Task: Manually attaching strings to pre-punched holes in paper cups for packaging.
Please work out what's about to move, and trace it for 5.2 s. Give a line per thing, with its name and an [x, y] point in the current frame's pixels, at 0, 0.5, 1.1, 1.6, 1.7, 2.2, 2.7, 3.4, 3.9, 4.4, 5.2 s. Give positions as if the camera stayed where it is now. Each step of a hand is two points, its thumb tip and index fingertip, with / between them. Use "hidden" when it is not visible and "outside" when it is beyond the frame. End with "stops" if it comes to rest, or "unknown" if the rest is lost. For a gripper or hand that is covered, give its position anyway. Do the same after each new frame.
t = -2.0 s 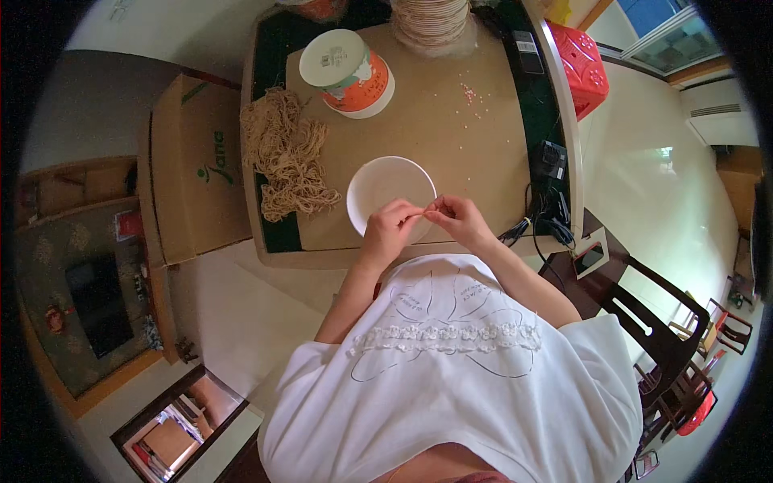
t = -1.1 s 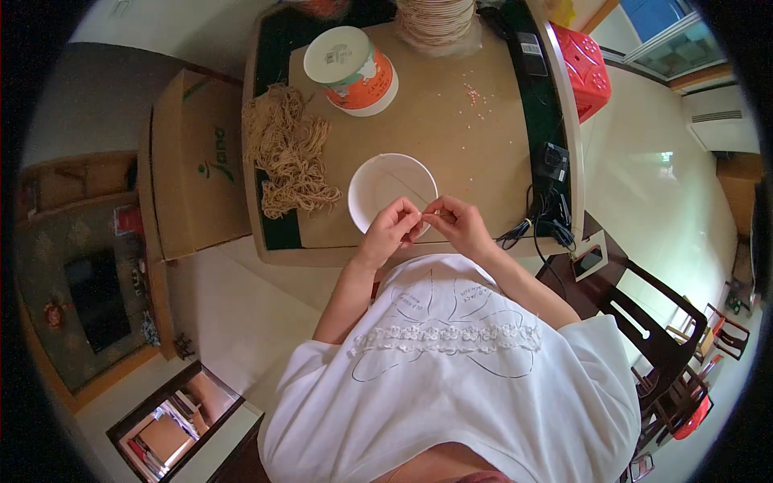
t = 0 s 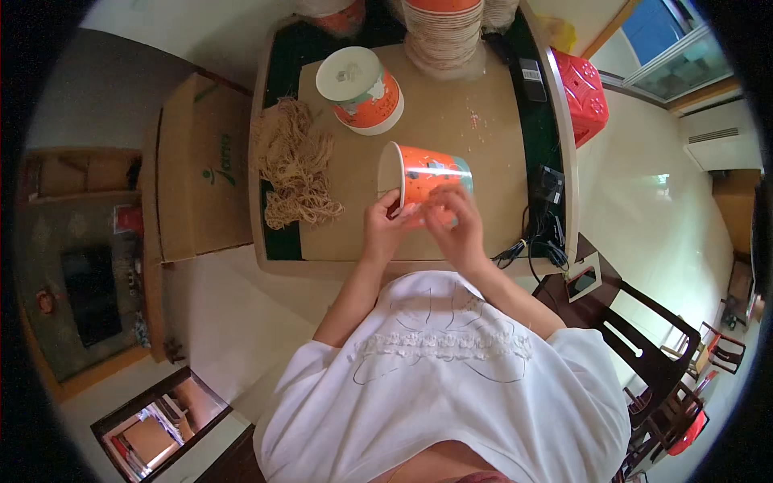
orange printed paper cup: [423, 176] [400, 180] [403, 195] [404, 200] [406, 196] [411, 202] [416, 203] [419, 214] [414, 208] stops
piece of tan twine: hidden [387, 228] [402, 219] [418, 214] [425, 214] [432, 198] [428, 192] [440, 198] [438, 208] stops
left hand: [413, 204]/[415, 194] [419, 217]/[419, 186] [427, 211]/[431, 195] [436, 206]/[435, 201] [441, 206]/[440, 203] [436, 201]/[434, 202] [440, 208]/[436, 208] [436, 210]/[433, 207] [443, 217]/[430, 193] [429, 214]/[422, 208] [432, 215]/[424, 214]
right hand: [417, 224]/[420, 216] [429, 198]/[436, 192] [438, 206]/[442, 200] [452, 210]/[452, 207] [453, 208]/[453, 205] [448, 198]/[441, 190] [456, 194]/[462, 189] [447, 206]/[447, 204] stops

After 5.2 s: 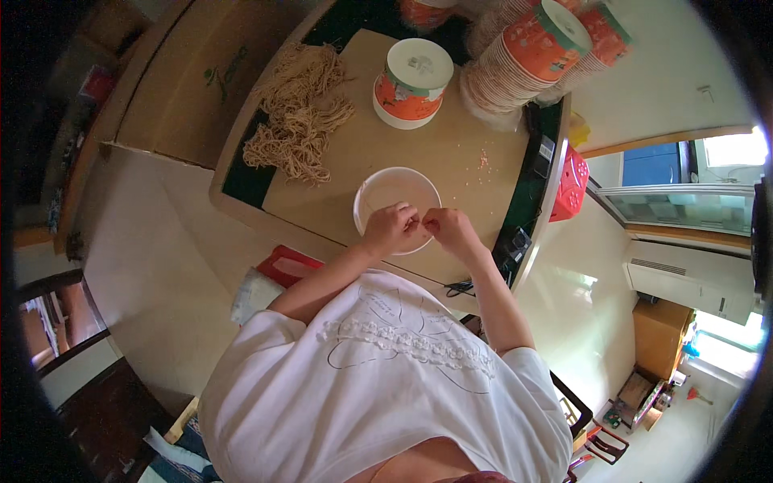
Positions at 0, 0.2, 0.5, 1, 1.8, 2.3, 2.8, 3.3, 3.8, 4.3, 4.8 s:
orange printed paper cup: [397, 209] [396, 208] [396, 208] [399, 205] [402, 197] [403, 195] [402, 190] [383, 200] stops
piece of tan twine: [419, 222] [419, 226] [420, 223] [419, 218] [414, 219] [417, 215] [422, 217] [408, 212] stops
left hand: [418, 225]/[410, 222] [422, 234]/[416, 229] [426, 233]/[416, 229] [423, 230]/[414, 225] [416, 231]/[418, 228] [421, 231]/[417, 226] [421, 222]/[417, 217] [415, 205]/[412, 213] [412, 207]/[408, 211] [407, 207]/[403, 210] [405, 212]/[403, 213]
right hand: [429, 225]/[428, 222] [430, 224]/[428, 224] [430, 225]/[428, 222] [427, 222]/[427, 220] [425, 218]/[424, 217] [427, 217]/[426, 217] [423, 218]/[422, 215] [420, 216]/[419, 212] [415, 220]/[415, 216] stops

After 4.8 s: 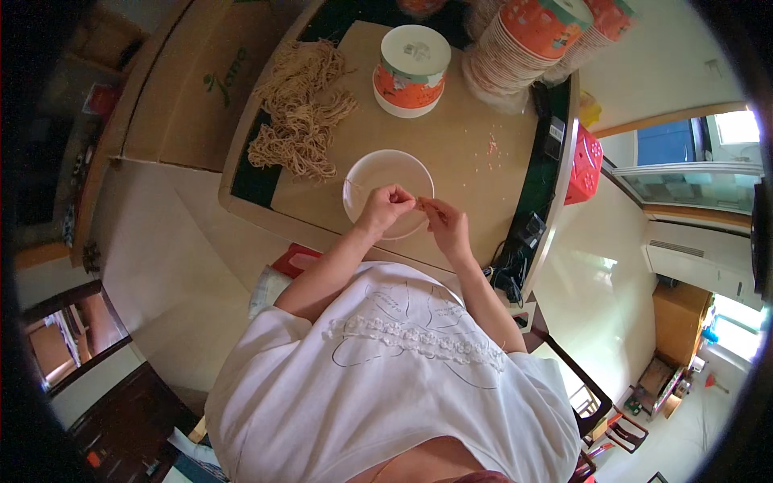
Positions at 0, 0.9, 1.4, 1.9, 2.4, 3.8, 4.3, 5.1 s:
orange printed paper cup: [389, 193] [390, 191] [393, 187] [396, 187] [397, 190] [395, 187] [390, 187] [411, 227]
left hand: [413, 202]/[411, 203] [412, 202]/[412, 200] [406, 197]/[408, 197] [408, 200]/[409, 200] [408, 200]/[408, 200] [406, 188]/[402, 187] [404, 194]/[398, 191] [413, 224]/[409, 225]
right hand: [425, 209]/[420, 201] [420, 208]/[425, 203] [421, 210]/[423, 207] [421, 209]/[424, 207] [418, 211]/[419, 207] [418, 206]/[419, 204] [420, 202]/[421, 199] [441, 203]/[442, 202]

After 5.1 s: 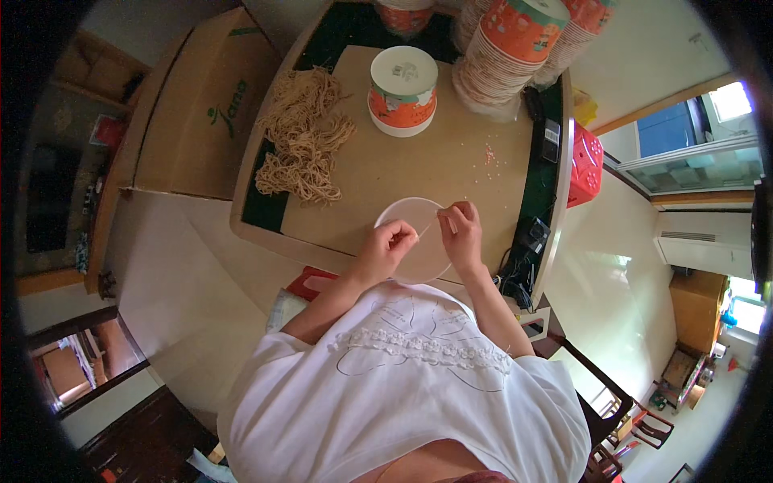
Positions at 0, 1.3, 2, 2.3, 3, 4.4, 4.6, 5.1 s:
orange printed paper cup: [414, 240] outside outside [522, 4] [527, 20] stops
few nested orange paper cups: [402, 87] [402, 87] [402, 87] [402, 87] [408, 87] [412, 109] [414, 102] [422, 97]
left hand: [415, 237]/[412, 239] [585, 35]/[583, 28] [533, 96]/[539, 87] [492, 118]/[499, 110] [379, 79]/[362, 77] [374, 122]/[379, 125] [376, 122]/[380, 125] [374, 109]/[382, 112]
right hand: [443, 216]/[444, 214] [600, 2]/outside outside [568, 6]/outside [479, 63]/[481, 49] [441, 125]/[441, 130] [446, 124]/[443, 128] [454, 116]/[450, 119]

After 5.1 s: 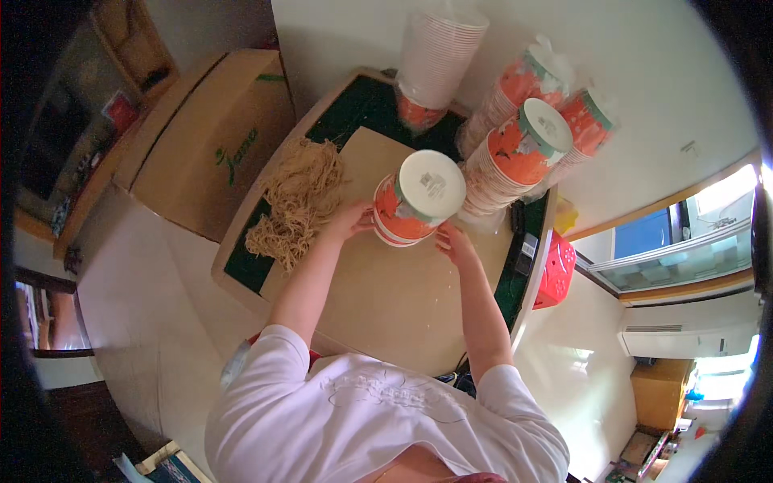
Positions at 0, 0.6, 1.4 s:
few nested orange paper cups: [418, 198] [392, 340] [386, 338]
left hand: [372, 202]/[379, 205] [377, 296]/[377, 292] [376, 310]/[375, 305]
right hand: [443, 224]/[439, 225] [434, 308]/[431, 305] [418, 321]/[421, 317]

